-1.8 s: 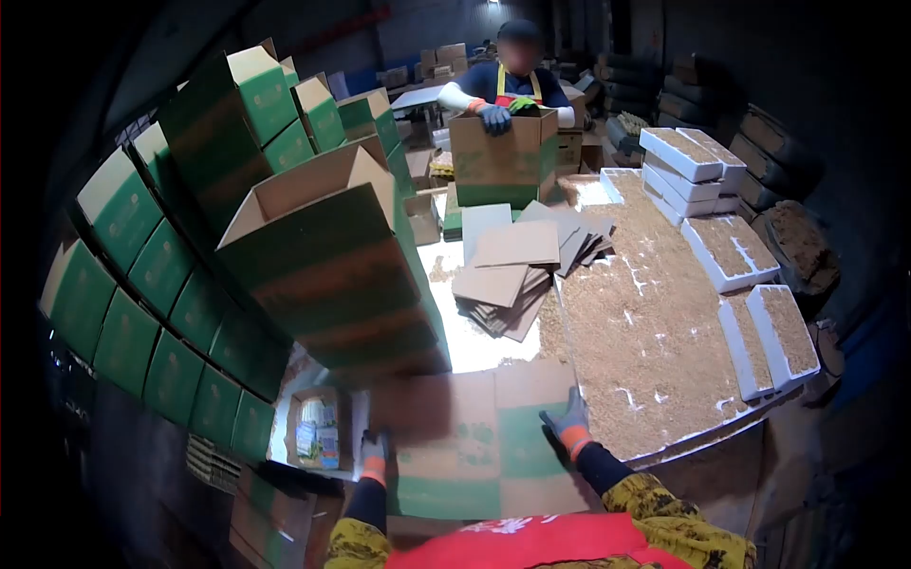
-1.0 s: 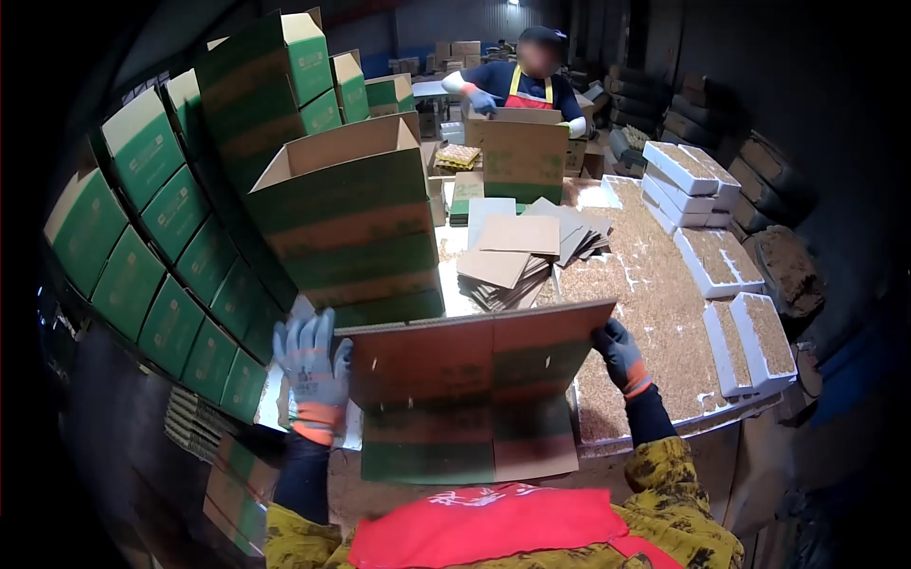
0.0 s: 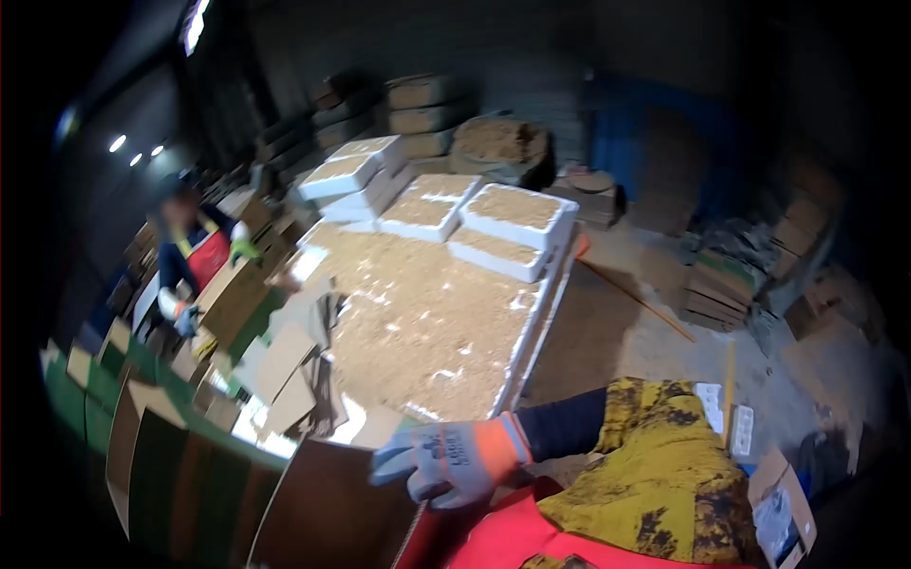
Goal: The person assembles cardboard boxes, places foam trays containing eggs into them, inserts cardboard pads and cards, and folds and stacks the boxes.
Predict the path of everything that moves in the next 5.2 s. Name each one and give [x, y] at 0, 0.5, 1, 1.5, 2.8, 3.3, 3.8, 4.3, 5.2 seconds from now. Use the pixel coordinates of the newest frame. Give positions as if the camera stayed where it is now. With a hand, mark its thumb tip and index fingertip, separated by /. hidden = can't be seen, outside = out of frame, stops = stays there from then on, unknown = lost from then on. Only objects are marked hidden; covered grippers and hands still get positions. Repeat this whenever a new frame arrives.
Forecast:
green and brown cardboard box: [349, 512] [347, 533] [377, 531] [356, 524] [369, 508] [395, 513] [391, 498] [423, 546] [386, 502]
foam egg tray with husks: [453, 381] [453, 381] [453, 381] [453, 381] [453, 381] [435, 372] [424, 332] [377, 478] [381, 502]
left hand: [256, 562]/[244, 561] [315, 568]/[312, 561] outside outside [286, 537]/[290, 533] [309, 542]/[302, 534] [302, 526]/[298, 517] [306, 554]/[302, 535] [297, 546]/[305, 540]
right hand: [436, 505]/[433, 494] [364, 531]/[317, 519] [369, 441]/[357, 426] [392, 468]/[356, 420] [499, 389]/[500, 383] [456, 384]/[490, 367] [500, 307]/[484, 300] [381, 434]/[355, 399] [375, 449]/[355, 429]

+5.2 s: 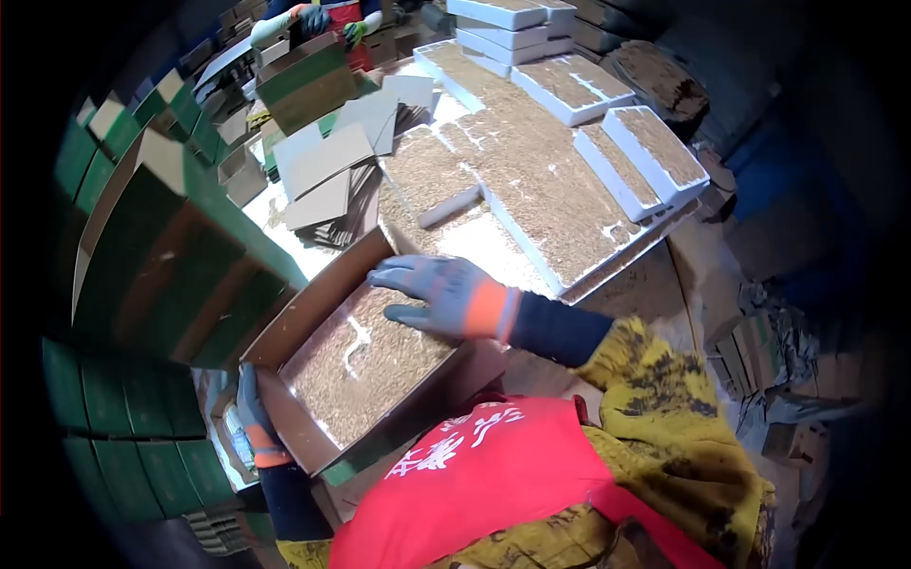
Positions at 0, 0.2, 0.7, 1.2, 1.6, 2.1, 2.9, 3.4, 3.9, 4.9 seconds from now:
green and brown cardboard box: [367, 356] [361, 354] [353, 362] [373, 352] [377, 409] [376, 359] [367, 349] stops
foam egg tray with husks: [548, 220] [548, 220] [550, 212] [451, 188] [342, 335] [366, 354] [373, 354] [387, 350] stops
cardboard pad: [319, 201] [319, 201] [319, 201] [319, 201] [319, 201] [319, 201] [322, 205] [333, 195] [413, 154] [379, 200]
printed card: hidden hidden hidden hidden hidden hidden hidden hidden [243, 449] [322, 382]
left hand: [249, 372]/[261, 368] [257, 371]/[263, 361] [246, 373]/[250, 360] [267, 373]/[258, 354] [247, 384]/[250, 364] [258, 370]/[251, 355] [359, 356]/[328, 320] [337, 352]/[311, 329] [264, 446]/[252, 453] [326, 416]/[321, 401]
right hand: [399, 315]/[387, 278] [568, 236]/[601, 218] [573, 244]/[599, 248] [596, 212]/[576, 194] [402, 295]/[378, 259] [424, 330]/[455, 287] [339, 224]/[331, 196] [356, 186]/[352, 183] [459, 160]/[456, 138] [475, 224]/[467, 180]

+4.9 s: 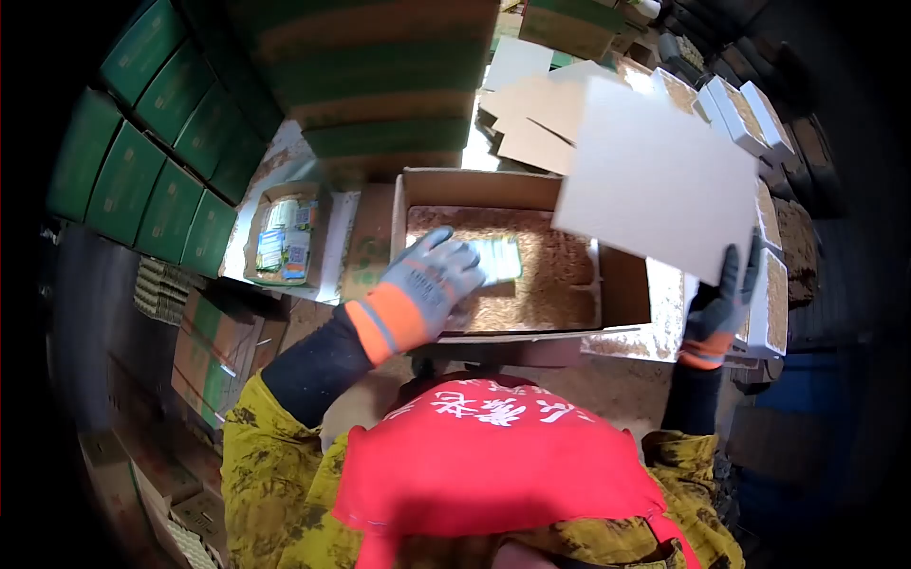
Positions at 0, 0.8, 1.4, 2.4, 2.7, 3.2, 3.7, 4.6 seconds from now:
green and brown cardboard box: [515, 256] [515, 257] [526, 266] outside outside outside outside outside
green and brown cardboard box: [370, 249] [370, 249] [370, 249] [370, 249] [370, 249] [370, 249] [468, 274] [522, 291]
cardboard pad: [658, 178] [516, 268] [516, 268] hidden hidden hidden hidden hidden
left hand: [461, 291]/[472, 275] [407, 254]/[408, 225] [452, 253]/[444, 227] unknown
right hand: [719, 264]/[744, 237] [674, 255]/[654, 230] [608, 301]/[615, 251] outside outside outside [562, 297]/[578, 296] [535, 290]/[560, 200]

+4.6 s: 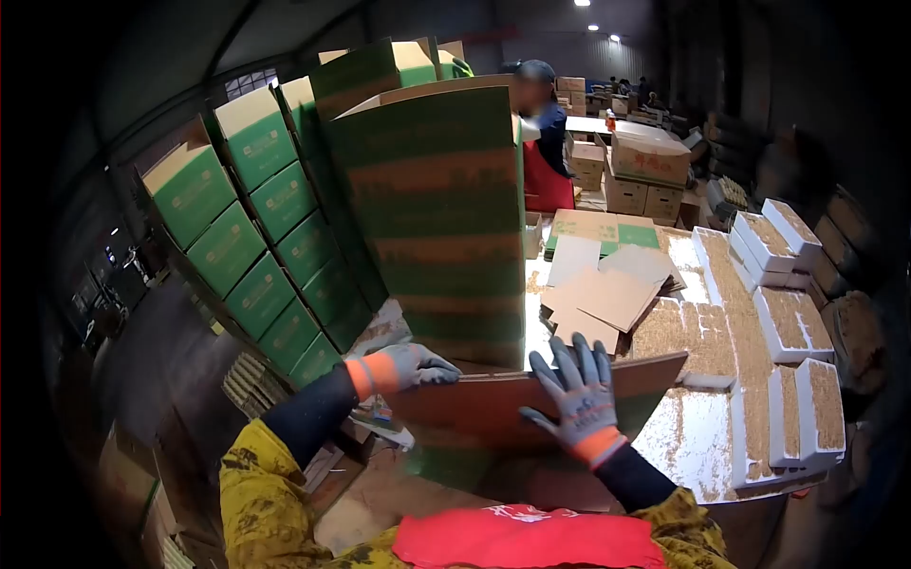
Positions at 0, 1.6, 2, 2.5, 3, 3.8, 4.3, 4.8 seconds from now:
green and brown cardboard box: [527, 420] [506, 392] [498, 419] [533, 382] [491, 423] [514, 416] [500, 436] [526, 419]
foam egg tray with husks: [821, 411] [821, 411] [821, 411] [821, 411] [821, 411] [794, 410] [593, 387] [527, 404]
left hand: [447, 380]/[459, 373] [453, 357]/[440, 332] [456, 362]/[446, 356] [441, 366]/[434, 354] [415, 375]/[407, 364] [435, 370]/[433, 370] [445, 379]/[447, 361] [443, 378]/[444, 365]
right hand: [526, 413]/[535, 357] [583, 379]/[574, 357] [606, 422]/[594, 413] [617, 425]/[623, 409] [747, 454]/[771, 445] [806, 459]/[804, 451] [685, 415]/[682, 392] [592, 411]/[605, 414]

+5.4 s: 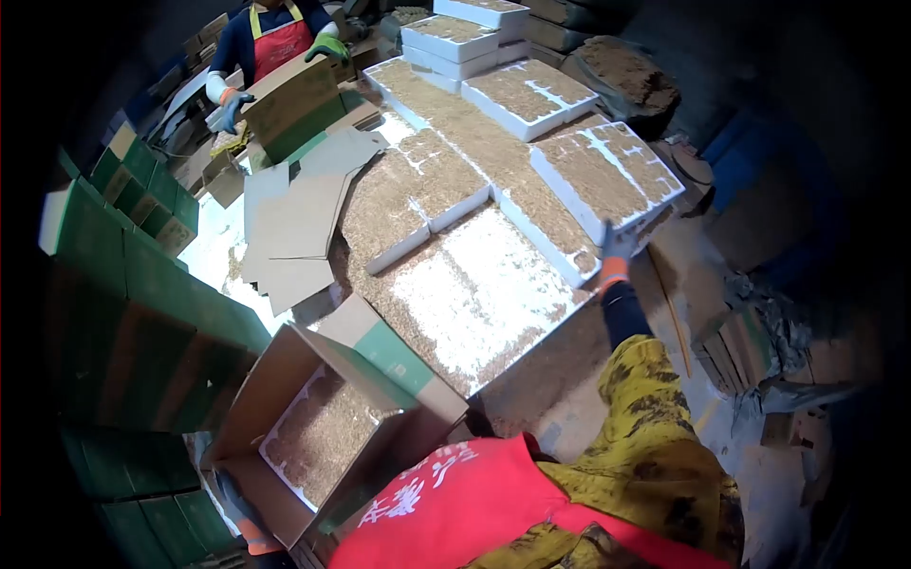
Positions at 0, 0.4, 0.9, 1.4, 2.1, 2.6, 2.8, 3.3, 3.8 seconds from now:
green and brown cardboard box: [306, 434] [308, 433] [319, 423] [307, 485] [306, 435] stops
foam egg tray with husks: [588, 181] [584, 163] [412, 219] [278, 440] [321, 437] stops
cardboard pad: [302, 218] [302, 218] [302, 218] [302, 218] [300, 225] [293, 226] [333, 201] [397, 208] [388, 173]
printed card: hidden hidden hidden hidden hidden hidden [231, 501] [237, 497] [195, 493]
left hand: [229, 481]/[224, 472] [227, 481]/[224, 474] [235, 467]/[223, 460] [229, 484]/[213, 468] [289, 484]/[286, 482] [217, 509]/[214, 507] [249, 502]/[243, 510] [251, 504]/[246, 505] [206, 501]/[203, 502]
right hand: [601, 219]/[623, 214] [618, 180]/[636, 181] [543, 239]/[518, 227] [276, 443]/[267, 382] [298, 298]/[288, 276] [302, 259]/[287, 250] [334, 238]/[333, 226] [415, 275]/[408, 244] [415, 298]/[419, 237]

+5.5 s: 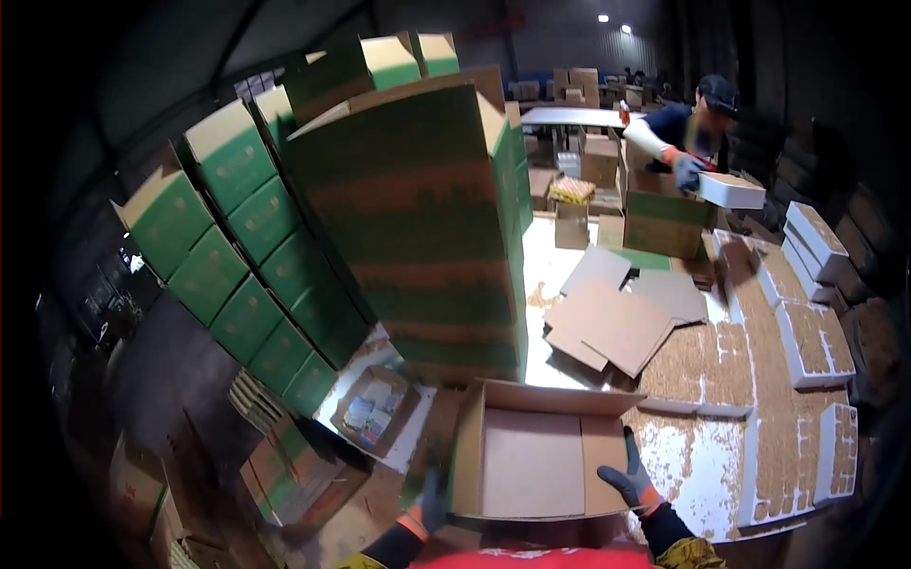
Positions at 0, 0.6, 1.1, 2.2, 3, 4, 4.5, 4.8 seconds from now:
green and brown cardboard box: [399, 164] [399, 164] [399, 164] [425, 169] hidden hidden hidden hidden
green and brown cardboard box: [541, 455] [637, 49] [387, 23] [390, 61] hidden hidden hidden hidden
flat green and brown cardboard boxes: [438, 448] [438, 448] [438, 448] [438, 448] [438, 448] [438, 448] [502, 459] [564, 482]
stack of green cardboard boxes: [441, 306] [441, 306] [441, 306] [441, 306] [465, 276] [377, 270] stops
left hand: [448, 482]/[449, 463] [443, 6]/[484, 12] [307, 75]/[329, 62] [299, 147]/[318, 138] [332, 230]/[332, 215] [387, 403]/[380, 379] [441, 437]/[428, 418] [497, 460]/[479, 439]
right hand: [604, 470]/[629, 427] [759, 75]/[769, 54] outside outside [501, 354]/[505, 328] [425, 329]/[432, 319] [592, 473]/[628, 468] [648, 493]/[679, 484]

